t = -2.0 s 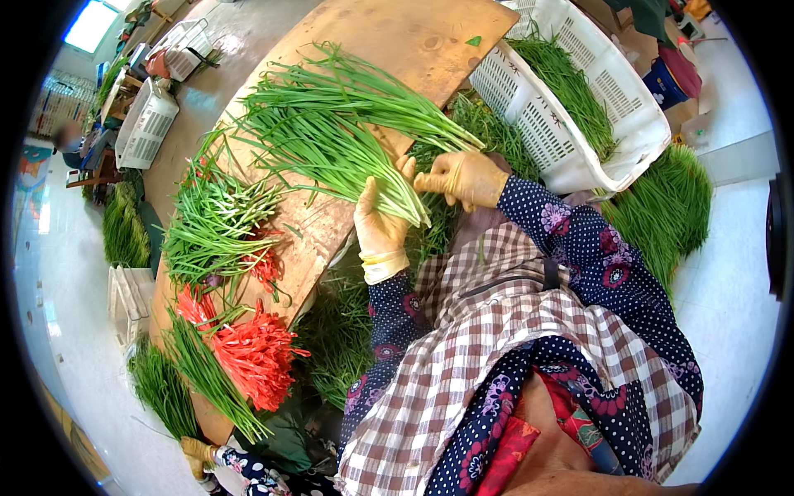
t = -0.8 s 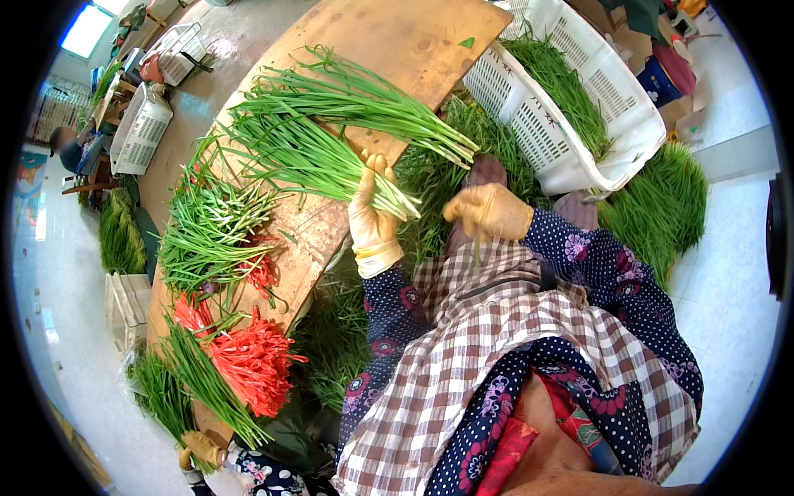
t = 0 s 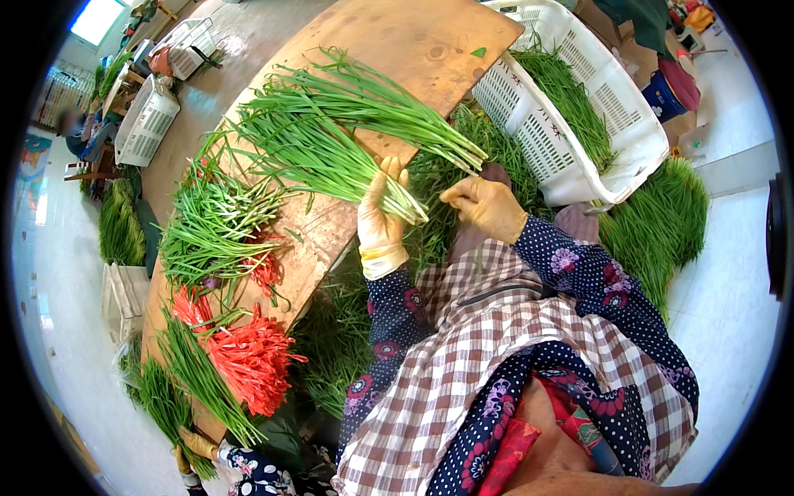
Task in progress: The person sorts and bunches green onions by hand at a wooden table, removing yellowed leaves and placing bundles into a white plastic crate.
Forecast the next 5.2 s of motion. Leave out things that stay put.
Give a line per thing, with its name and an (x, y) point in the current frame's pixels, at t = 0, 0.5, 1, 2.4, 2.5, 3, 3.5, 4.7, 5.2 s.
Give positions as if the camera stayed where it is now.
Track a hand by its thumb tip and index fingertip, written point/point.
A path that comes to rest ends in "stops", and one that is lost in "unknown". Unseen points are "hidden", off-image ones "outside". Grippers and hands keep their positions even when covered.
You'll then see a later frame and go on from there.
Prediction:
large bunch of green onions: (325, 157) (327, 155) (326, 161) (319, 163) (323, 159) (320, 162) (319, 163) (309, 165) (307, 161)
left hand: (377, 176)/(377, 161) (352, 187)/(362, 169) (351, 197)/(366, 173) (360, 187)/(366, 185) (364, 187)/(369, 183) (361, 186)/(368, 181) (365, 183)/(373, 181) (334, 191)/(353, 176) (323, 190)/(345, 173)
right hand: (453, 202)/(445, 197) (400, 173)/(403, 162) (400, 180)/(385, 152) (397, 200)/(401, 193) (408, 169)/(413, 162) (383, 186)/(375, 182) (395, 189)/(390, 187) (474, 257)/(475, 255) (409, 212)/(403, 196)

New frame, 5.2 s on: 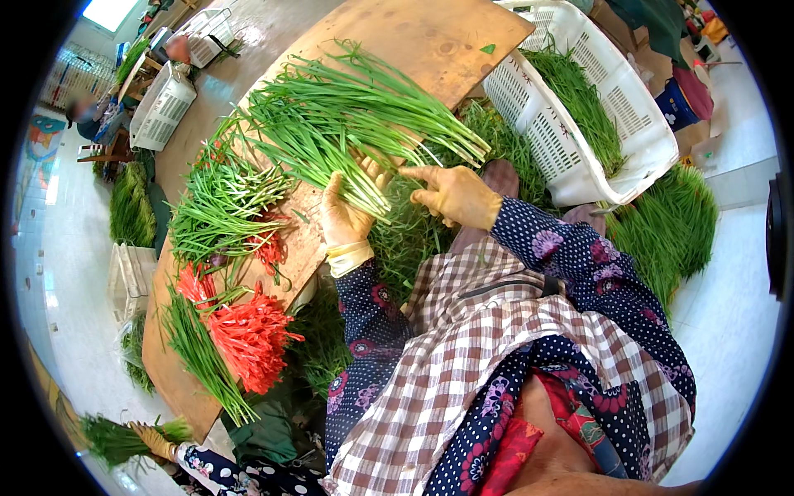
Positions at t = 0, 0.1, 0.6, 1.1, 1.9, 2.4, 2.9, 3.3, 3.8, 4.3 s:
small bunch of green onions: (397, 105) (397, 105) (397, 105) (397, 105) (393, 103) (393, 88) stops
left hand: (332, 175)/(354, 160) (333, 172)/(357, 157) (369, 184)/(375, 170) (391, 187)/(398, 180) (388, 216)/(406, 214) (409, 103)/(410, 66) (422, 105)/(424, 77) (420, 106)/(422, 79) unknown
right hand: (414, 200)/(409, 184) (398, 188)/(401, 171) (416, 118)/(402, 139) (574, 96)/(550, 103) (452, 130)/(459, 127) (445, 116)/(447, 123) (461, 124)/(464, 108) (507, 130)/(509, 131) (469, 148)/(473, 147) (550, 189)/(555, 188)

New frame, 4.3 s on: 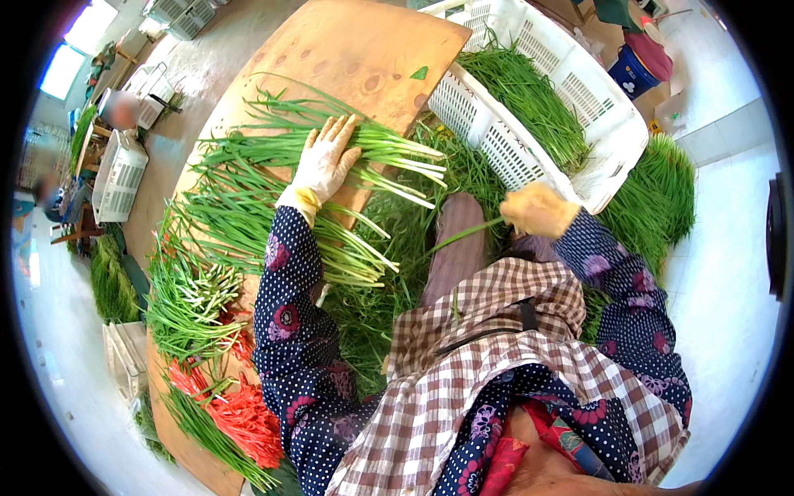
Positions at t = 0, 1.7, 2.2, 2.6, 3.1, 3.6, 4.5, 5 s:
small bunch of green onions: (320, 146) (317, 158) (312, 158) (305, 156) (306, 158) (307, 170) stops
left hand: (359, 153)/(353, 117) (374, 199)/(379, 179) (371, 182)/(375, 120) (370, 177)/(375, 152) (367, 178)/(375, 146) (359, 194)/(363, 177) (361, 195)/(368, 181) (357, 191)/(362, 178)
right hand: (509, 216)/(514, 214) (469, 188)/(451, 171) (415, 144)/(418, 136) (393, 153)/(399, 152) (486, 133)/(481, 130) (435, 159)/(440, 165) (412, 182)/(415, 179) (485, 152)/(480, 148)

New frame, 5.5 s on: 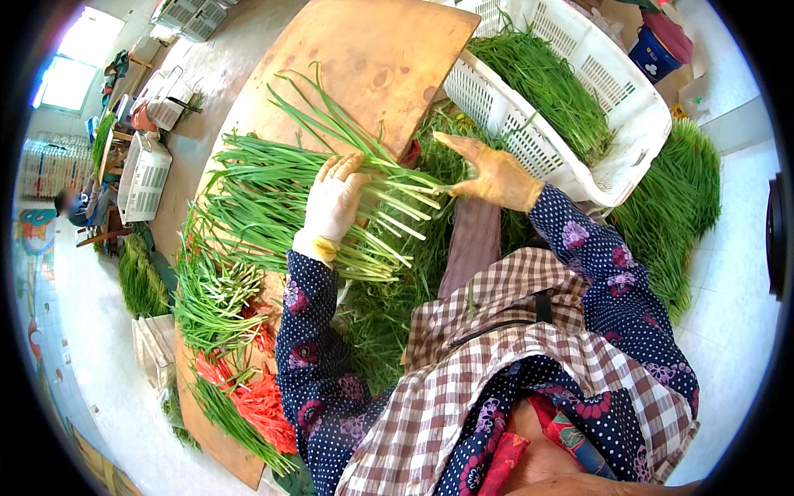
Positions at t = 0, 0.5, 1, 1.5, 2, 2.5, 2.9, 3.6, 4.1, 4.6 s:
large bunch of green onions: (285, 226) (285, 226) (285, 226) (285, 226) (285, 226) (285, 226) (285, 226) (285, 226) (285, 220) (302, 227)
left hand: (354, 190)/(365, 176) (362, 195)/(376, 172) (357, 198)/(372, 173) (346, 198)/(364, 182) (341, 200)/(355, 177) (351, 181)/(374, 157) (346, 179)/(370, 157) (346, 182)/(371, 160) (330, 183)/(353, 165) (323, 179)/(338, 162)
right hand: (451, 187)/(439, 135) (474, 141)/(471, 149) (462, 192)/(460, 191) (444, 173)/(442, 158) (403, 182)/(398, 174) (419, 185)/(424, 185) (463, 206)/(470, 203) (546, 197)/(542, 191) (510, 177)/(511, 180) (506, 186)/(507, 172)

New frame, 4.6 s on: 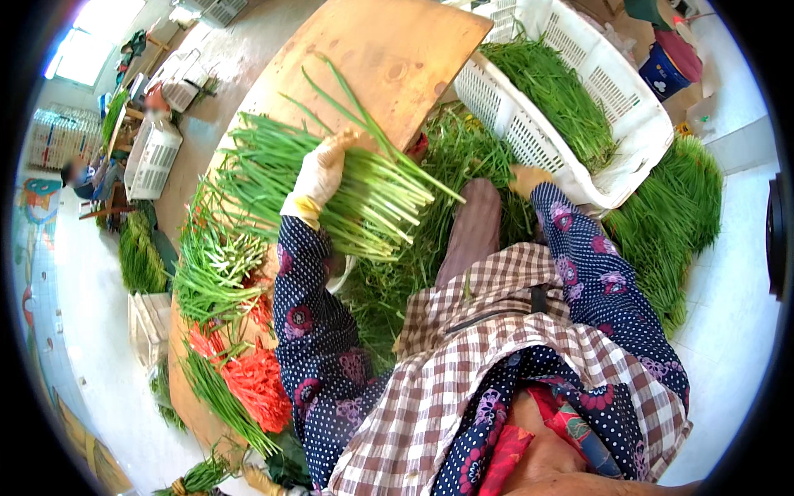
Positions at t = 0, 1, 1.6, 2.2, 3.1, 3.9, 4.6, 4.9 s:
large bunch of green onions: (320, 186) (310, 202) (328, 239) (294, 259) (204, 96) (276, 217) (306, 229) (307, 226)
left hand: (343, 151)/(358, 137) (313, 208)/(308, 204) (353, 216)/(350, 207) (319, 185)/(301, 167) (289, 103)/(284, 93) (315, 128)/(332, 117) (374, 136)/(380, 133) (368, 141)/(376, 134)
right hand: (514, 183)/(517, 171) (374, 135)/(393, 116) (368, 222)/(359, 213) (332, 203)/(320, 176) (290, 135)/(283, 91) (331, 161)/(345, 154) (386, 164)/(393, 155) (336, 162)/(333, 145)

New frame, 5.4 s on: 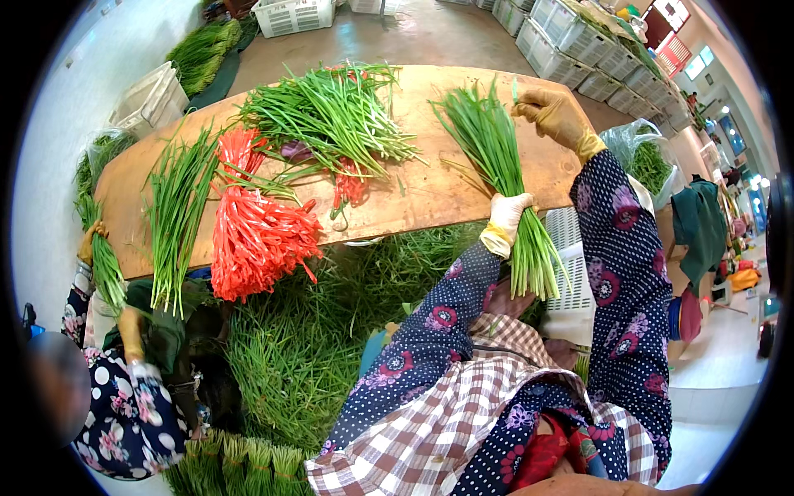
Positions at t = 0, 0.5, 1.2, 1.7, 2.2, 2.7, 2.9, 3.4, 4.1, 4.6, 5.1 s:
large bunch of green onions: (502, 180) (504, 174) (500, 170) (502, 170) (503, 170) (505, 170) (502, 169) (512, 168) (522, 89) (588, 101) (571, 120)
red plastic tie strip: hidden hidden hidden hidden (364, 184) (376, 204) (377, 214) (432, 231) (553, 125) (580, 140) hidden
right hand: (513, 117)/(509, 117) (370, 211)/(370, 201) (371, 206)/(374, 205) (386, 229)/(379, 217) (377, 208)/(377, 202) (398, 241)/(394, 232) (398, 210)/(400, 208) (416, 225)/(422, 234) (591, 145)/(590, 144) (589, 149)/(587, 150) (594, 151)/(593, 150)

